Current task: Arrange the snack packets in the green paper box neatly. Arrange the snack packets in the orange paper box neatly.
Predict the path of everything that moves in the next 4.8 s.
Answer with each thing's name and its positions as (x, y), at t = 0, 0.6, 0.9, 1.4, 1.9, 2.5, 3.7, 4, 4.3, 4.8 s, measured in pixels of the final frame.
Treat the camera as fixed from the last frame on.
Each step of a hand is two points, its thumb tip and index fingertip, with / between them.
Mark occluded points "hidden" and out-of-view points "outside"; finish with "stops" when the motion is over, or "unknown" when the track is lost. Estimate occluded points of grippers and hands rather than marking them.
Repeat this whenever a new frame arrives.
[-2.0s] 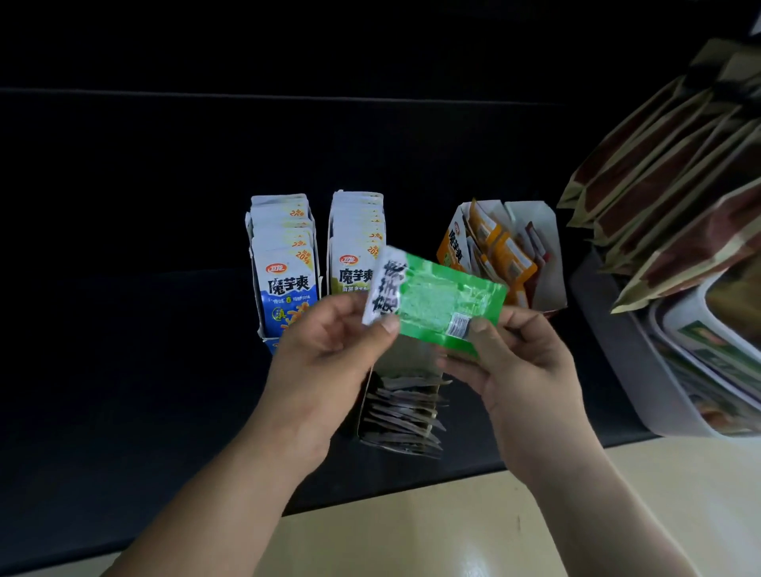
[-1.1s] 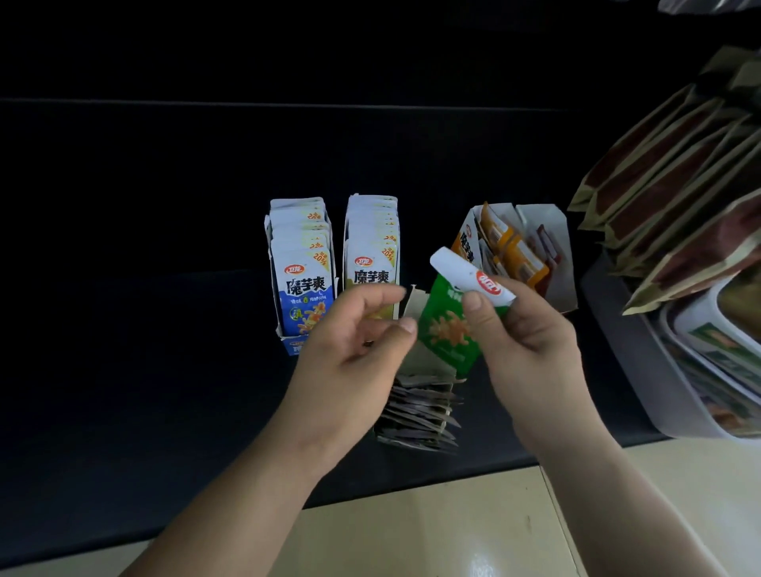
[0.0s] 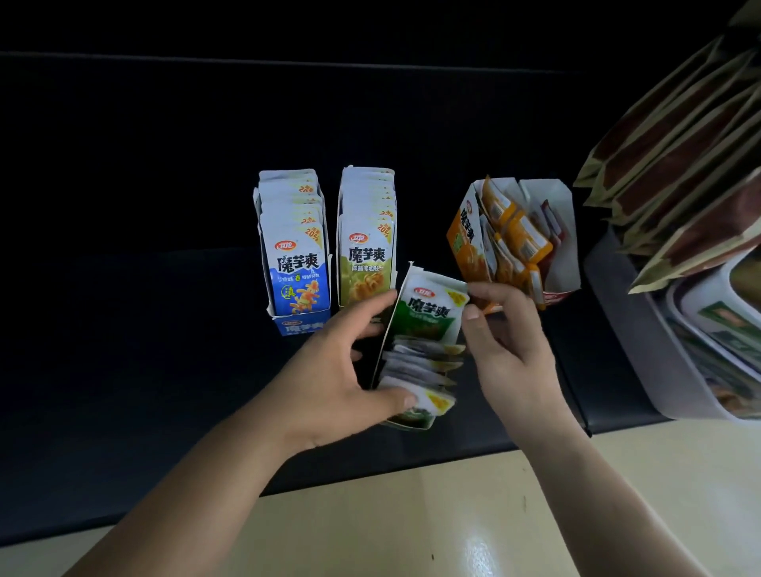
green paper box of snack packets: (420, 357) (435, 338) (433, 304) (420, 246) stops
orange paper box of snack packets: (493, 244) (493, 244) (493, 244) (493, 244) (513, 238) (497, 345) (495, 337) (474, 376) (455, 417) (468, 454)
left hand: (413, 397)/(401, 290) (399, 382)/(422, 321) (406, 328)/(406, 309) (403, 318)/(394, 294) (409, 338)/(398, 304) (454, 410)/(450, 369) (486, 405)/(462, 344) (461, 380)/(439, 367) (429, 391)/(409, 394) (423, 460)/(424, 381)
right hand: (469, 311)/(466, 291) (424, 363)/(457, 300) (434, 349)/(466, 282) (420, 295)/(422, 247) (499, 283)/(483, 279) (499, 400)/(457, 402) (496, 315)/(503, 296) (495, 354)/(490, 353) (456, 439)/(458, 380) (482, 400)/(487, 420)

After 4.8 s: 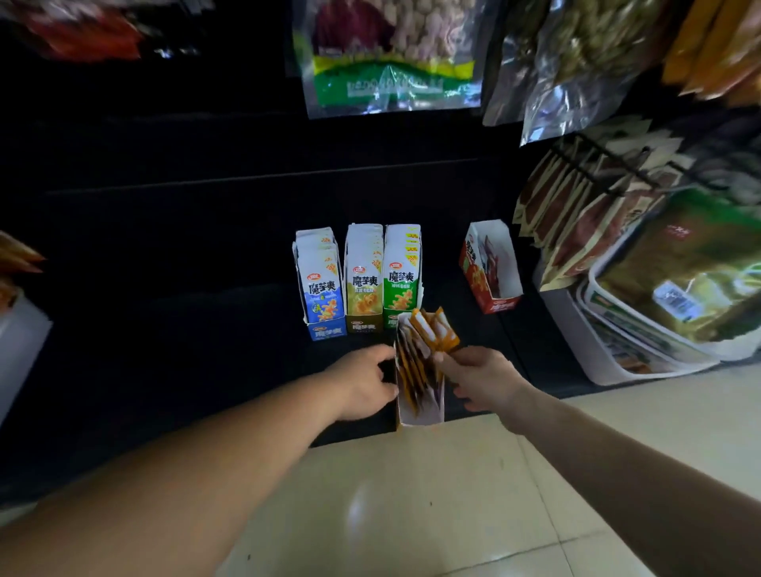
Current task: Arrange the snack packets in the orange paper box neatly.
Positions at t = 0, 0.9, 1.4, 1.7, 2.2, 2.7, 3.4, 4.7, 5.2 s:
orange snack packet: hidden hidden (397, 361) (377, 362) (384, 363) (415, 378) (416, 384) (415, 412) (415, 412)
orange snack packet: hidden hidden hidden hidden hidden (435, 344) (434, 361) (414, 358) (394, 367)
left hand: (401, 386)/(402, 348) (393, 373)/(391, 373) (388, 351)/(392, 357) (358, 337)/(360, 341) (371, 351)/(371, 355) (396, 373)/(401, 353) (394, 377)/(409, 376) (394, 370)/(396, 367) (361, 347)/(382, 340)
right hand: (433, 351)/(441, 368) (430, 370)/(428, 369) (433, 377)/(430, 370) (428, 375)/(431, 365) (397, 410)/(413, 406) (450, 361)/(440, 361) (455, 367)/(447, 366) (451, 354)/(448, 348) (460, 343)/(456, 337)

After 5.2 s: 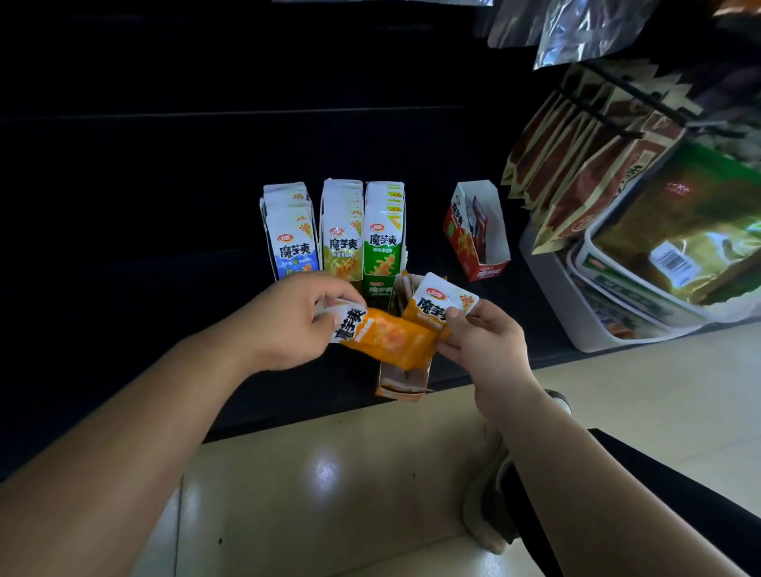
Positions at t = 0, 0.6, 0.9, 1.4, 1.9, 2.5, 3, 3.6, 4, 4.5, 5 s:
orange snack packet: (380, 334) (418, 363) (412, 379) (408, 388) (408, 388) hidden hidden hidden hidden hidden hidden
orange snack packet: (430, 316) (443, 320) (432, 329) (422, 332) (422, 348) (413, 378) hidden hidden hidden hidden hidden
orange snack packet: hidden hidden hidden hidden hidden hidden (398, 317) (389, 302) (396, 326) (407, 362) (408, 372)
left hand: (342, 313)/(366, 305) (424, 341)/(433, 342) (413, 368)/(421, 365) (414, 335)/(406, 303) (409, 343)/(402, 361) (404, 359)/(398, 380) (412, 327)/(408, 335) (384, 283)/(380, 300) (381, 288)/(386, 289) (373, 329)/(390, 324) (388, 336)/(378, 343)
right hand: (453, 308)/(448, 302) (462, 310)/(455, 305) (454, 319)/(446, 314) (445, 317)/(437, 313) (430, 334)/(416, 335) (426, 352)/(414, 358) (425, 326)/(418, 324) (428, 332)/(427, 315) (412, 330)/(412, 303) (415, 357)/(411, 360) (421, 350)/(408, 350)

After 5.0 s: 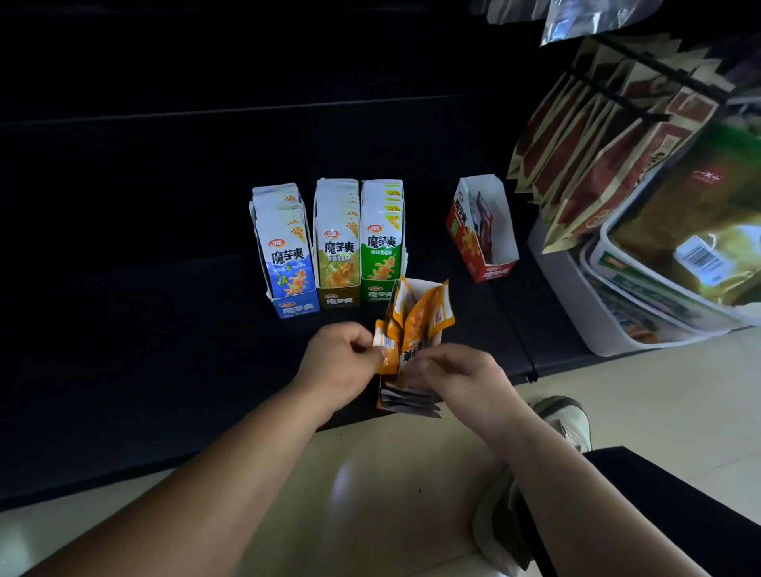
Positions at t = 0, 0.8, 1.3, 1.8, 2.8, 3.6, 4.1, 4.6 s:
orange snack packet: (388, 344) (412, 302) (411, 302) (407, 377) hidden hidden hidden hidden
orange snack packet: hidden hidden hidden (409, 325) (404, 290) (407, 355) (410, 372) hidden
orange snack packet: hidden hidden hidden hidden hidden hidden (403, 321) (416, 303)
left hand: (386, 347)/(375, 354) (367, 311)/(359, 281) (389, 307)/(402, 311) (369, 330)/(387, 327) (350, 266)/(351, 268) (377, 324)/(386, 320) (396, 309)/(397, 315) (402, 285)/(409, 296)
right hand: (422, 362)/(408, 363) (450, 302)/(446, 312) (442, 262)/(444, 256) (418, 356)/(405, 375) (433, 322)/(439, 322) (413, 341)/(400, 346) (430, 343)/(417, 347) (438, 326)/(437, 314)

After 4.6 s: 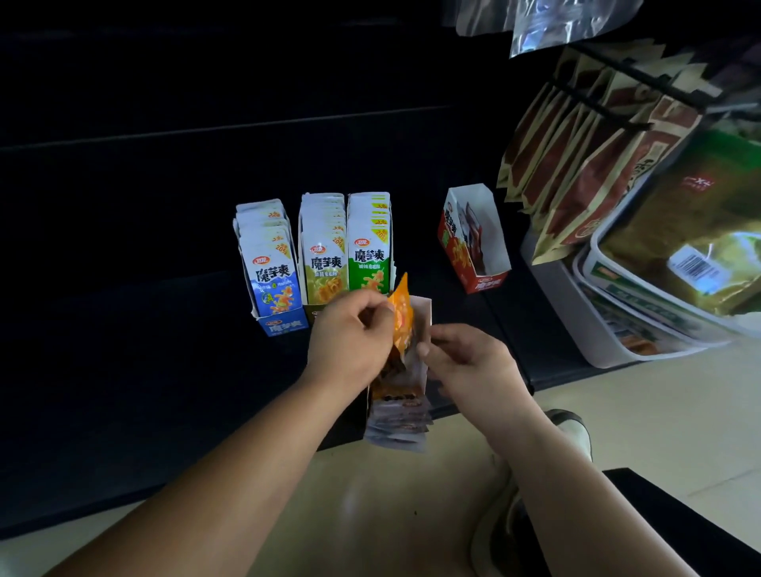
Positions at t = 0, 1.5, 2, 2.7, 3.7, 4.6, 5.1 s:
orange snack packet: (401, 321) (388, 390) hidden hidden hidden hidden hidden
orange snack packet: hidden (391, 330) (398, 326) (435, 351) (465, 340) (495, 311) (421, 306)
orange snack packet: hidden hidden hidden (399, 328) (447, 316) (414, 367) (399, 406)
left hand: (386, 303)/(393, 314) (384, 329)/(382, 333) (383, 318)/(383, 320) (382, 328)/(377, 314) (409, 327)/(426, 296) (385, 358)/(397, 358) (422, 344)/(438, 322)
right hand: (423, 345)/(422, 332) (386, 387)/(386, 389) (443, 294)/(417, 322) (449, 362)/(436, 334) (477, 359)/(480, 329) (512, 320)/(510, 313) (445, 316)/(442, 311)

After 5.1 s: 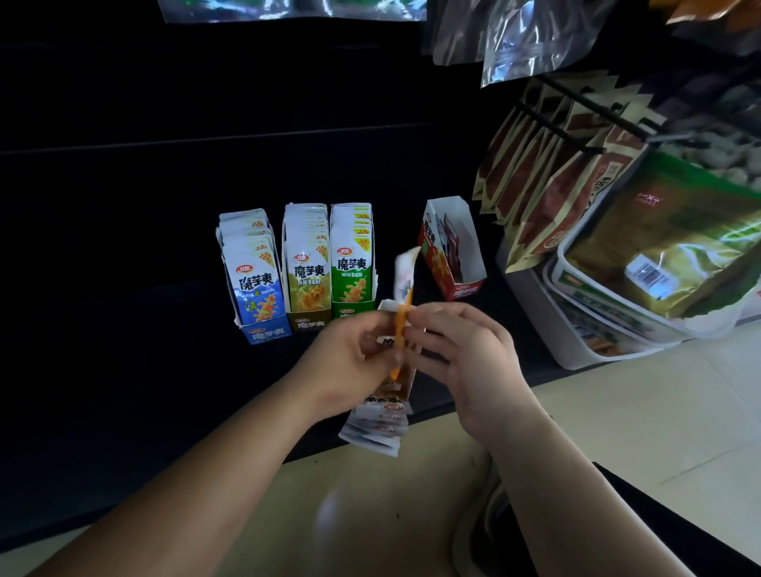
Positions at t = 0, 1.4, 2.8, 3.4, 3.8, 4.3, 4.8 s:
orange snack packet: (403, 312) (386, 376) hidden hidden hidden hidden hidden
orange snack packet: hidden (392, 347) (390, 372) (377, 374) (385, 373) stops
orange snack packet: hidden (386, 326) (386, 326) (375, 331) (386, 308) (412, 309) (383, 315)
left hand: (404, 348)/(419, 327) (371, 369)/(379, 375) (367, 366)/(378, 375) (356, 359)/(366, 369) (362, 368)/(368, 379) (379, 353)/(366, 332) (356, 318)/(361, 326)
right hand: (426, 322)/(422, 317) (401, 333)/(410, 327) (409, 348)/(397, 334) (385, 327)/(379, 314) (400, 285)/(400, 285) (444, 301)/(442, 285) (407, 324)/(412, 309)

